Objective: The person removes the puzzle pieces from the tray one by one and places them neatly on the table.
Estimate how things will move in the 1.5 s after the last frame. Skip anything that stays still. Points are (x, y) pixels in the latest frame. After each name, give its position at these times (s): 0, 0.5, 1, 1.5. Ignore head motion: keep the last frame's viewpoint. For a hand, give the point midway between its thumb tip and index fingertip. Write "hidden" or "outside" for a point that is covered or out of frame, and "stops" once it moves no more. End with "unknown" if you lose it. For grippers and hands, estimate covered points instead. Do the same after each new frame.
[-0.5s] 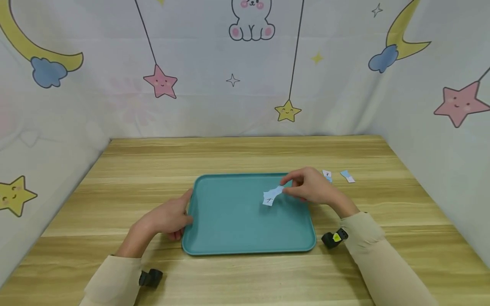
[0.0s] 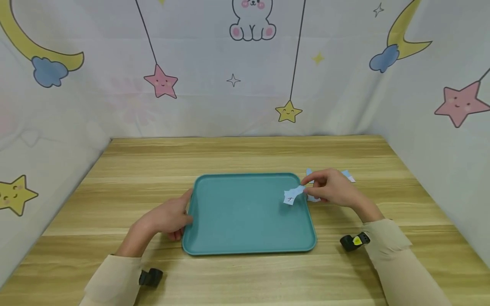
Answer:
light blue paper puzzle piece: (293, 195) (312, 196) (326, 194) (343, 193)
right hand: (298, 189) (316, 190) (331, 189) (347, 188)

